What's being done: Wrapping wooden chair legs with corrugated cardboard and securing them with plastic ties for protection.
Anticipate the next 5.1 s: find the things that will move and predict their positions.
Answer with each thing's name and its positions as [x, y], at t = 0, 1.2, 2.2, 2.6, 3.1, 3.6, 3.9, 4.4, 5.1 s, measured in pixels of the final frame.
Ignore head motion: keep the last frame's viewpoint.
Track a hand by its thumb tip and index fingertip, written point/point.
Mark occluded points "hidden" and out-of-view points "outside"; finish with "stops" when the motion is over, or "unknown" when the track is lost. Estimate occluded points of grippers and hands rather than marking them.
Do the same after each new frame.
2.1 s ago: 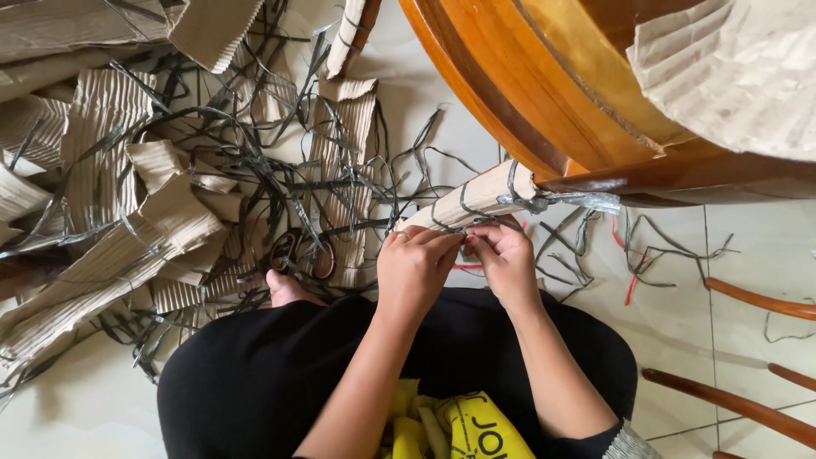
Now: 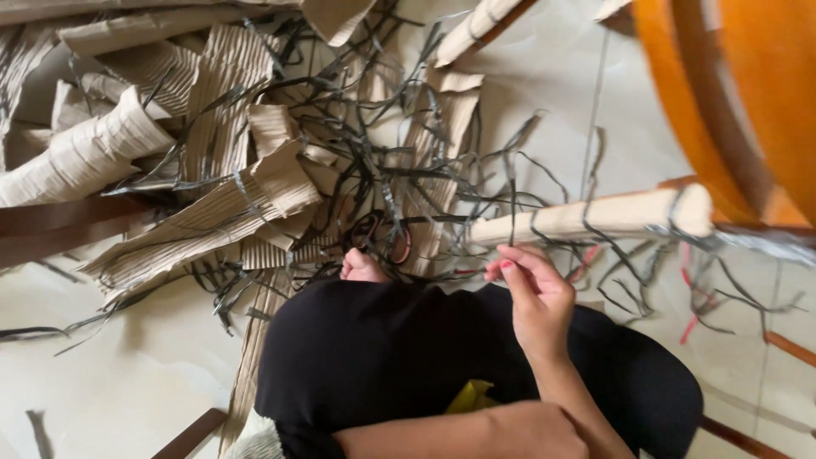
dark gray plastic tie: [513, 229] [543, 346] [527, 229] [497, 231] [484, 244] [492, 261] [494, 260] [492, 254] [498, 262]
left hand: outside [492, 324]/[464, 354] [477, 242]/[480, 232] [492, 209]/[485, 221] [465, 227]/[468, 239] [494, 254]/[486, 251] [497, 251]/[490, 251] [485, 260]/[494, 249] [482, 260]/[483, 258]
right hand: [503, 265]/[500, 252] [605, 381]/[604, 367] [568, 243]/[566, 251] [513, 238]/[515, 233] [518, 251]/[520, 249] [506, 263]/[503, 259] [492, 273]/[493, 270] [498, 259]/[504, 255] [508, 266]/[510, 258]

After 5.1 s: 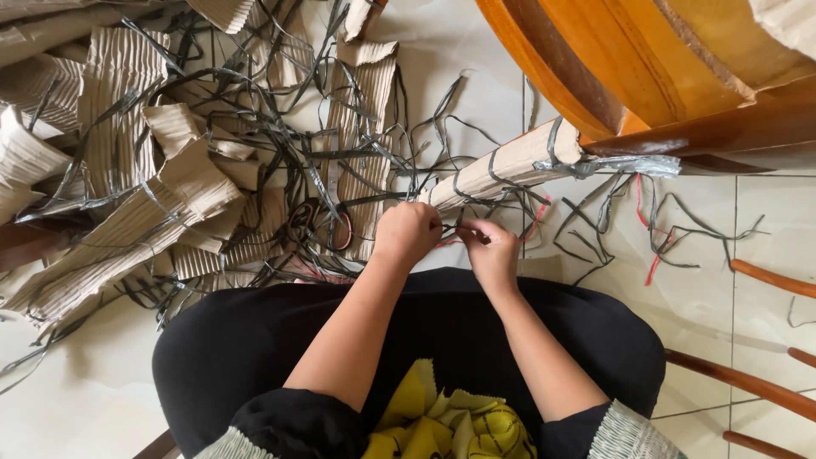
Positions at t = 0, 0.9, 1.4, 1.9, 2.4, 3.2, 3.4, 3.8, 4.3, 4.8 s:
left hand: [434, 230]/[436, 228] [411, 191]/[424, 202] [427, 209]/[423, 223] [453, 224]/[447, 226] [457, 227]/[452, 222] [451, 229]/[448, 224] [449, 228]/[447, 227] [449, 231]/[445, 235] stops
right hand: [460, 232]/[460, 223] [466, 234]/[464, 228] [490, 211]/[487, 214] [486, 244]/[481, 233] [451, 256]/[447, 253] [454, 229]/[455, 225] [457, 231]/[461, 226] [460, 231]/[457, 223] [455, 239]/[460, 230] [452, 232]/[453, 224]

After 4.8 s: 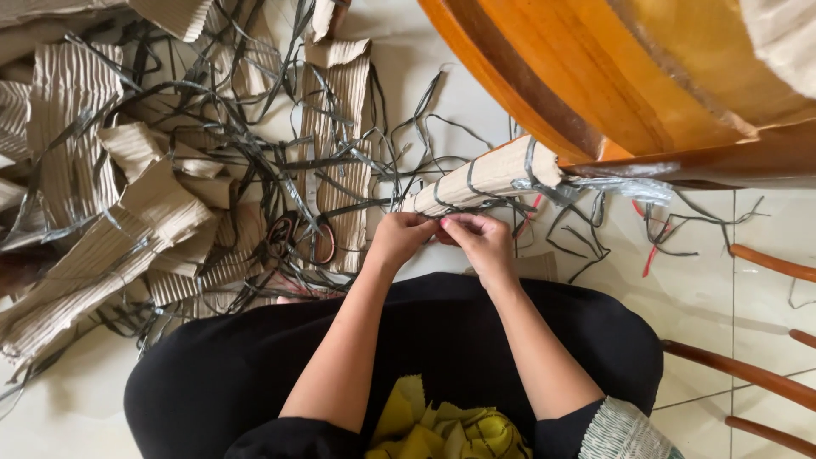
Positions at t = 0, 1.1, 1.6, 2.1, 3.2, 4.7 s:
dark gray plastic tie: [437, 222] [442, 215] [445, 214] [444, 213] [411, 188] [415, 118]
left hand: [436, 227]/[432, 229] [436, 224]/[439, 215] [436, 221]/[437, 215] [434, 222]/[434, 217] [396, 198]/[404, 189] [420, 252]/[389, 214]
right hand: [440, 225]/[441, 217] [453, 213]/[449, 214] [453, 217]/[451, 213] [449, 218]/[451, 208] [406, 195]/[434, 168] [432, 126]/[434, 121]

